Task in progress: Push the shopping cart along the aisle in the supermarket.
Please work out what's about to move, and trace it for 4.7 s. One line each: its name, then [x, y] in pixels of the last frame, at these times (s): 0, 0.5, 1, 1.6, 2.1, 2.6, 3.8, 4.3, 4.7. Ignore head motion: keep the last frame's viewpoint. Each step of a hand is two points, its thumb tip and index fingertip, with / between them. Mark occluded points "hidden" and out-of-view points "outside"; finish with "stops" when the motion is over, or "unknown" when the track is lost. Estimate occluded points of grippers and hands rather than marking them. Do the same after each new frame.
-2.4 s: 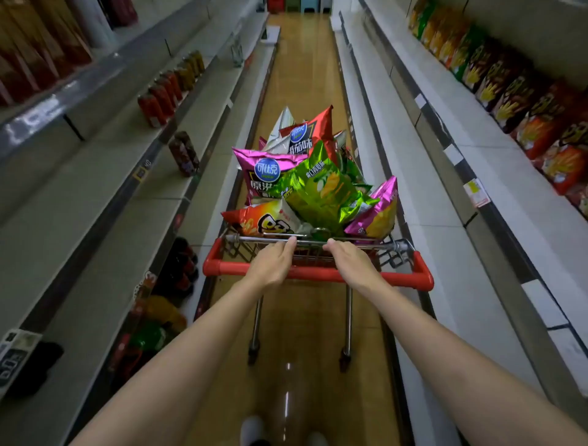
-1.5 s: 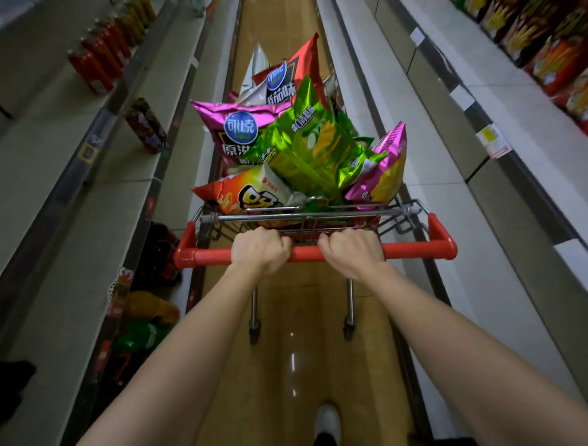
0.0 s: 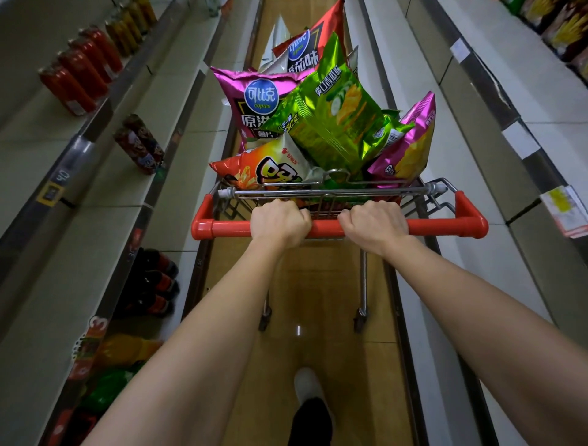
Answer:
shopping cart with red handle: [326, 170] [338, 115] [344, 80] [351, 45] [352, 22] outside outside outside outside
green cucumber chip bag: [328, 115] [342, 65] [347, 34] [353, 4] outside outside outside outside outside
red tomato chip bag: [312, 51] [326, 6] outside outside outside outside outside outside outside
left hand: [305, 204]/[294, 224] [323, 144]/[314, 162] [328, 106]/[321, 123] [338, 65]/[332, 82] [342, 39]/[337, 52] [340, 15]/[334, 28] outside outside outside
right hand: [341, 208]/[353, 221] [352, 145]/[363, 159] [355, 106]/[363, 119] [362, 64]/[370, 80] [362, 39]/[368, 53] [358, 14]/[364, 27] outside outside outside

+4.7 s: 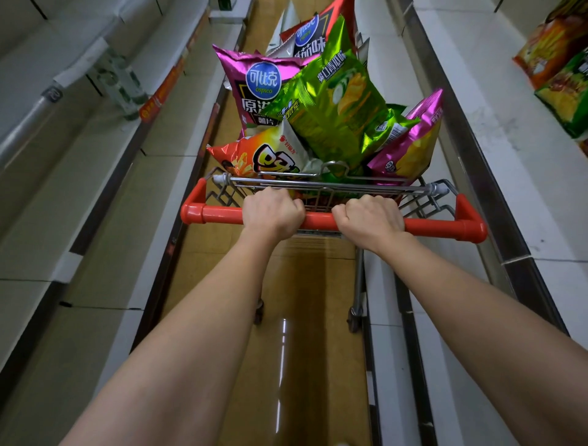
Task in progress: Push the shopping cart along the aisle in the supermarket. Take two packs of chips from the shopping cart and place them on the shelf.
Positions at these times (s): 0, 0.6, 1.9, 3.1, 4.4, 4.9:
shopping cart with red handle: [323, 164] [324, 116] [327, 52] [325, 39] stops
green cucumber chip bag: [331, 101] [331, 43] outside outside outside outside
red tomato chip bag: [320, 39] outside outside outside stops
left hand: [298, 193]/[286, 213] [303, 123]/[294, 140] [307, 36]/[299, 48] outside outside outside
right hand: [337, 199]/[349, 218] [333, 127]/[343, 144] [330, 40]/[336, 55] outside/[338, 0] outside outside

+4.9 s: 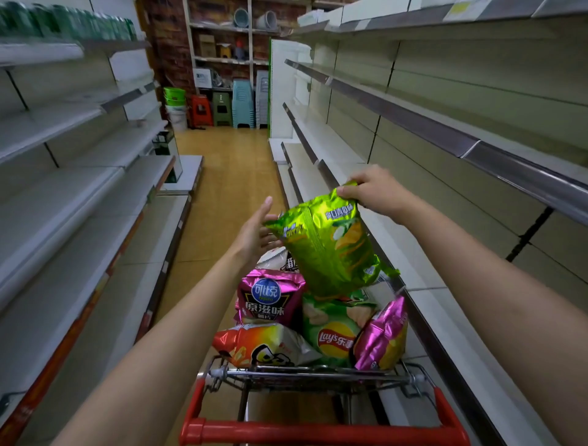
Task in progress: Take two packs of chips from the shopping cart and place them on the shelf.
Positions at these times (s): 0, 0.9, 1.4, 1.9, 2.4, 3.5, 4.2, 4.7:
green cucumber chip bag: [329, 244] [270, 204] [277, 215] [256, 210] [292, 203] [353, 218] [294, 252] [269, 245]
red tomato chip bag: [292, 262] [292, 262] [312, 262] [310, 259] [353, 217] [449, 229] [459, 248] [419, 234]
left hand: [271, 201]/[285, 220] [274, 212]/[268, 207] [272, 218]/[271, 215] [252, 214]/[253, 212] [284, 208]/[290, 210] [419, 230]/[322, 228] [316, 282]/[296, 255] [282, 284]/[275, 246]
right hand: [335, 191]/[346, 202] [313, 196]/[317, 198] [306, 254]/[326, 247] [302, 265]/[330, 250] [341, 213]/[371, 207] [412, 230]/[473, 203] [464, 236]/[471, 214] [444, 230]/[412, 201]

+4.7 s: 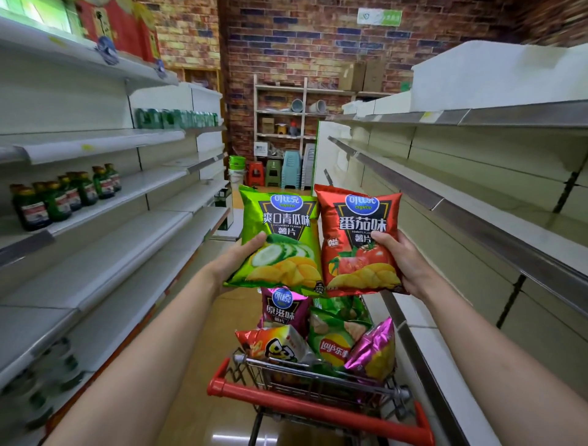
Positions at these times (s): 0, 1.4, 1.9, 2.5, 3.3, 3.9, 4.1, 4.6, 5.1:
green cucumber chip bag: [278, 241] [325, 245] [417, 279] outside hidden hidden hidden hidden hidden
red tomato chip bag: [359, 240] [398, 247] [579, 316] hidden hidden hidden hidden hidden hidden
left hand: [275, 241]/[282, 244] [323, 247]/[333, 240] [414, 281]/[422, 277] outside unknown
right hand: [367, 235]/[369, 228] [406, 247]/[442, 235] [587, 310]/outside unknown

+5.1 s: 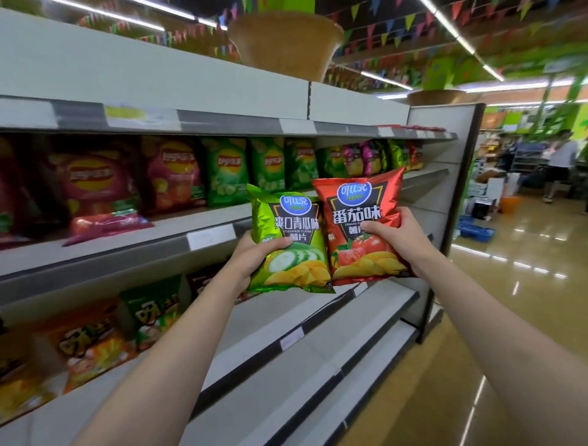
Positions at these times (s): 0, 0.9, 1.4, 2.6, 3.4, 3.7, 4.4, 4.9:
green cucumber chip bag: [291, 240] [376, 233] [418, 218] [439, 194] [424, 185] [429, 187] [413, 167] [402, 158]
red tomato chip bag: [362, 227] [442, 227] [487, 210] [488, 188] [467, 176] [470, 177] [455, 168] [438, 158]
left hand: [294, 244]/[286, 233] [393, 231]/[369, 224] [449, 216]/[412, 211] [455, 190]/[435, 188] [447, 180]/[426, 179] [449, 183]/[435, 182] [433, 162]/[421, 166] [418, 155]/[411, 158]
right hand: [359, 225]/[380, 213] [441, 223]/[453, 215] [490, 208]/[497, 201] [489, 185]/[498, 180] [468, 174]/[467, 171] [470, 175]/[468, 171] [454, 164]/[451, 164] [438, 153]/[433, 157]

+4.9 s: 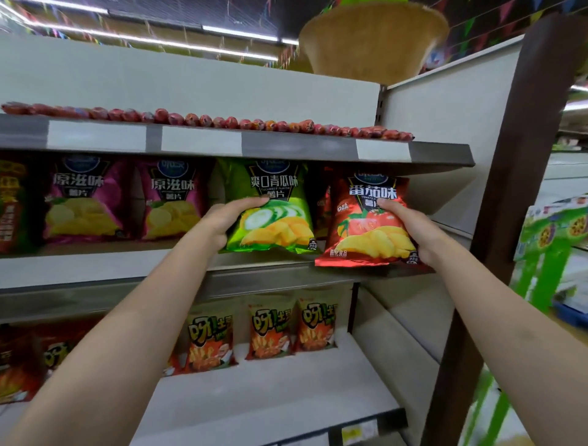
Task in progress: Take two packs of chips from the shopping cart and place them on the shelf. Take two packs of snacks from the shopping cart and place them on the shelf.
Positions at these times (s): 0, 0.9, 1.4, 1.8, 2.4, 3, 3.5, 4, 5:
red tomato chip bag: [369, 218] [363, 210] [374, 210] [387, 213] hidden hidden hidden hidden hidden
left hand: [270, 203]/[263, 207] [271, 215]/[234, 214] [260, 219]/[225, 221] [197, 261]/[204, 261] outside unknown
right hand: [375, 202]/[372, 213] [364, 205]/[366, 209] [363, 213]/[391, 189] [308, 233]/[319, 207] outside unknown

